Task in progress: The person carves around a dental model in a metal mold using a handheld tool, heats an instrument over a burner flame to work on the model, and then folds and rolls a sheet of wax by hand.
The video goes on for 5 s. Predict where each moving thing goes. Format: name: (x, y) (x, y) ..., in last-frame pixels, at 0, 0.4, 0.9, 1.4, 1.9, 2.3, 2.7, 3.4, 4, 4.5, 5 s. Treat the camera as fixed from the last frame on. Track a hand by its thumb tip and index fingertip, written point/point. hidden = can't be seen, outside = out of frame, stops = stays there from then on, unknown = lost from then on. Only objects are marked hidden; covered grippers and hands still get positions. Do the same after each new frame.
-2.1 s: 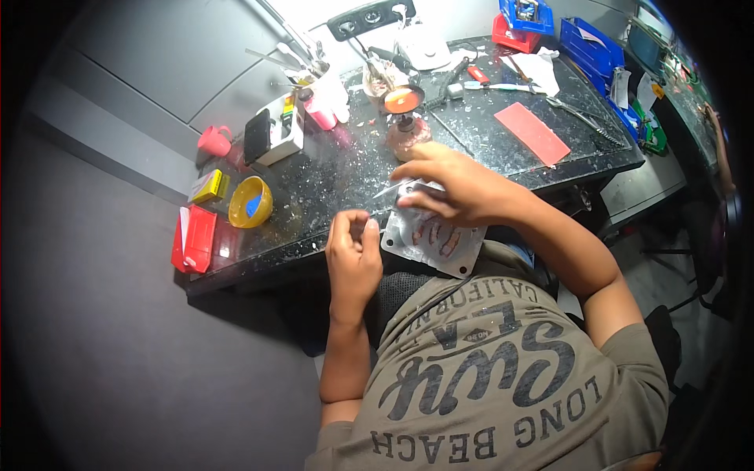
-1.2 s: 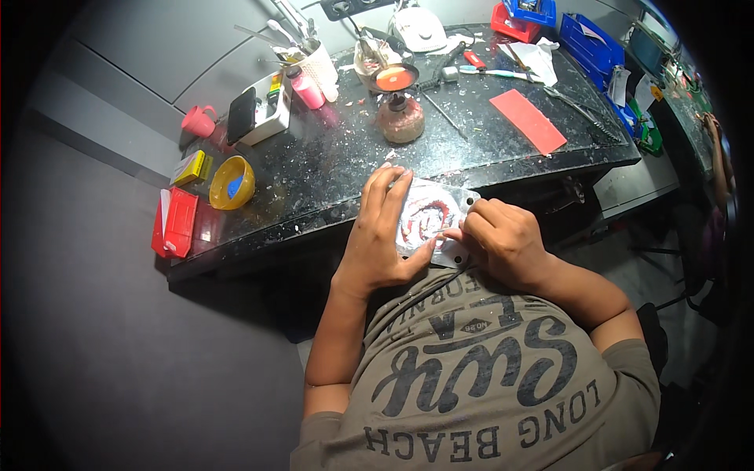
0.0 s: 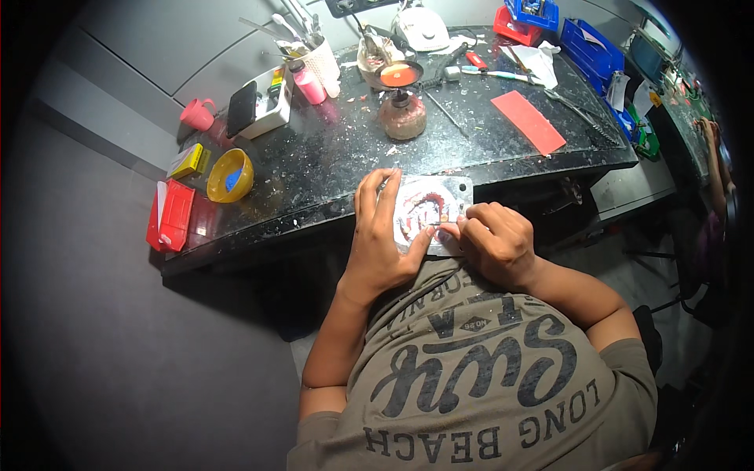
flat-handled steel scalpel: (448, 224) (449, 230) (448, 229) (448, 229) (446, 227) (446, 226) (446, 225) (449, 222) (449, 221) (496, 152) (515, 150)
left hand: (427, 227)/(398, 169) (429, 232)/(399, 172) (430, 232)/(398, 171) (430, 234)/(397, 171) (431, 234)/(398, 171) (430, 234)/(397, 171) (430, 233)/(397, 170) (429, 234)/(396, 171) (429, 235)/(398, 172) (425, 230)/(398, 170) (400, 200)/(393, 173)
right hand: (449, 228)/(469, 230) (453, 231)/(476, 236) (450, 232)/(473, 235) (453, 229)/(473, 230) (450, 228)/(473, 227) (449, 229)/(470, 228) (448, 227)/(470, 228) (450, 227)/(471, 225) (451, 225)/(474, 225) (491, 156)/(511, 160) (577, 120)/(584, 135)

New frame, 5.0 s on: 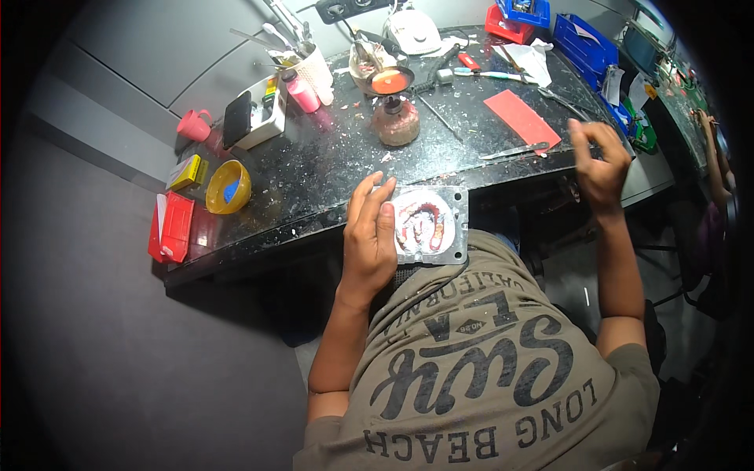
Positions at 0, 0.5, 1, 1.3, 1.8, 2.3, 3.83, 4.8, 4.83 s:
metal mold with dental model: (425, 225) (425, 233) (392, 232) (297, 282) (276, 330) (259, 341) (330, 244) (345, 203) (344, 202)
metal air blow gun: hidden (565, 198) (576, 196) (600, 259) (376, 327) (324, 359) (514, 284) (560, 193) (560, 192)
left hand: (397, 206)/(389, 179) (380, 191)/(377, 196) (326, 206)/(339, 216) (237, 284)/(243, 280) (230, 341)/(226, 340) (235, 355)/(220, 353) (254, 241)/(251, 233) (267, 189)/(291, 177) (268, 189)/(295, 176)
right hand: (573, 119)/(581, 133) (546, 203)/(558, 186) (555, 195)/(553, 201) (602, 268)/(582, 253) (410, 314)/(401, 288) (362, 319)/(357, 301) (490, 295)/(493, 269) (547, 198)/(560, 202) (549, 198)/(561, 200)

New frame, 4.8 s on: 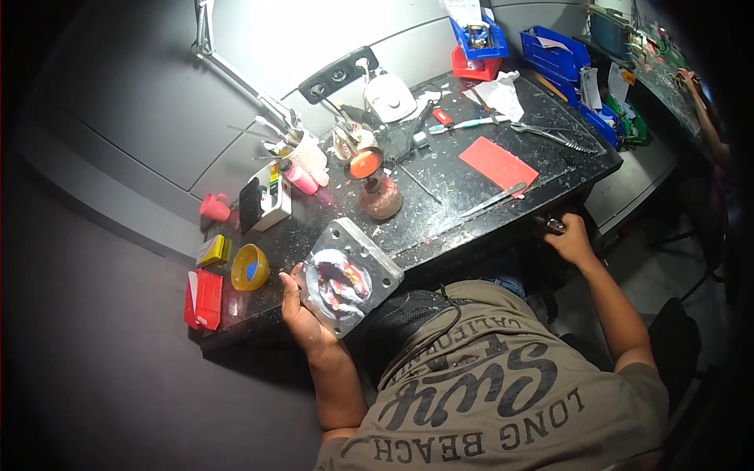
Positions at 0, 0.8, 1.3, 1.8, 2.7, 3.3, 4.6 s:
metal mold with dental model: (344, 277) (409, 289) (336, 272) (321, 304) (337, 319) (338, 300) (308, 271)
flat-handled steel scalpel: (494, 199) (494, 199) (476, 213) (524, 256) (470, 329) (464, 318) hidden
left hand: (277, 272)/(299, 258) (340, 269)/(408, 245) (303, 322)/(350, 231) (342, 362)/(313, 246) (270, 292)/(360, 250) (322, 334)/(340, 237) (310, 314)/(336, 244)
right hand: (547, 230)/(559, 228) (419, 232)/(421, 247) (494, 201)/(485, 195) (483, 269)/(467, 239) (412, 308)/(395, 289) (411, 292)/(399, 274) (439, 157)/(456, 153)

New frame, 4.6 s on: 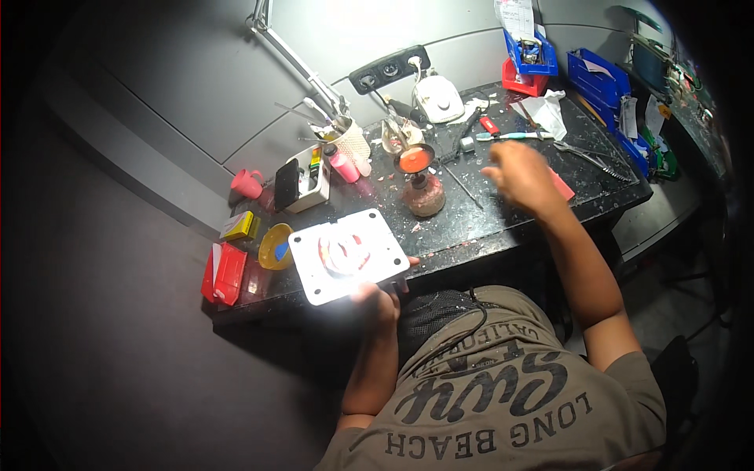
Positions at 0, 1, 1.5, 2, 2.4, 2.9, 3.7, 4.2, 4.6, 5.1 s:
metal mold with dental model: (349, 256) (388, 226) (375, 230) (380, 237) stops
thin metal wax spatula: (463, 186) (472, 132) (463, 144) (475, 163) (478, 164) (469, 180) (445, 234) (451, 233) (488, 156) (484, 157)
left hand: (349, 299)/(376, 233) (328, 242)/(388, 191) (320, 259)/(366, 205) (331, 252)/(372, 206) (332, 252)/(374, 205) (337, 257)/(371, 208) (349, 267)/(362, 213) stops
right hand: (486, 163)/(502, 162) (478, 126)/(475, 123) (465, 140)/(458, 138) (494, 158)/(488, 152) (492, 157)/(486, 155) (482, 175)/(474, 172) (447, 232)/(443, 229) (457, 227)/(454, 224) (486, 150)/(483, 148) (486, 150)/(482, 149)

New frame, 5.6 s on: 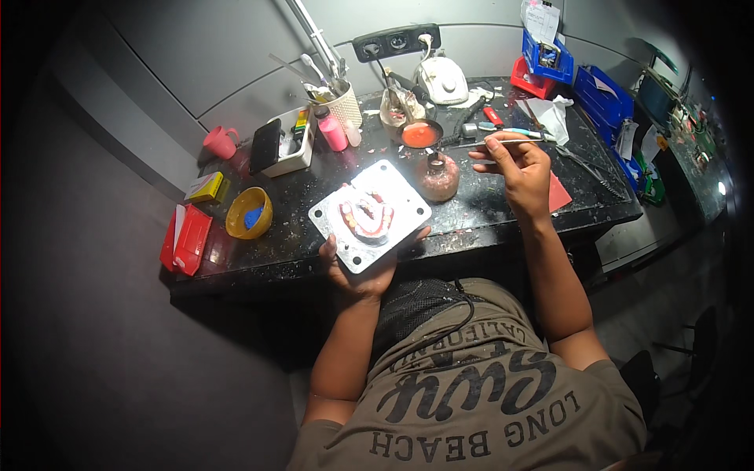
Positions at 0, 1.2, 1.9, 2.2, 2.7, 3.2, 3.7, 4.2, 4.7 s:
thin metal wax spatula: (489, 144) (459, 204) (451, 214) (495, 155) (470, 130) (487, 144) (445, 209) (452, 216) (471, 129)
right hand: (491, 139)/(485, 135) (457, 201)/(450, 197) (447, 212)/(443, 211) (482, 154)/(474, 151) (472, 125)/(465, 123) (488, 139)/(480, 139) (448, 203)/(442, 201) (455, 207)/(449, 208) (473, 123)/(467, 122)

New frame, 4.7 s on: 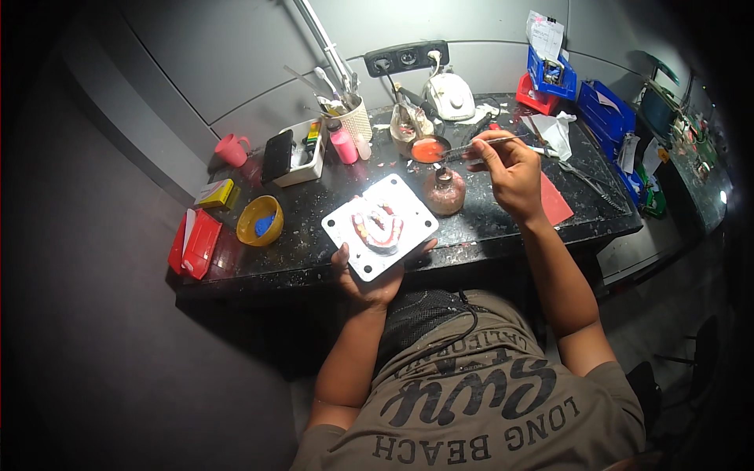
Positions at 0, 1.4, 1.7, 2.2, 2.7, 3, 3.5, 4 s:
thin metal wax spatula: (477, 145) (459, 228) (504, 157) (483, 144) (472, 197) (450, 218) (449, 219) (501, 178)
right hand: (479, 139)/(474, 138) (464, 216)/(460, 217) (499, 151)/(493, 150) (488, 141)/(482, 139) (474, 191)/(466, 189) (453, 210)/(445, 209) (450, 213)/(443, 212) (501, 174)/(493, 172)

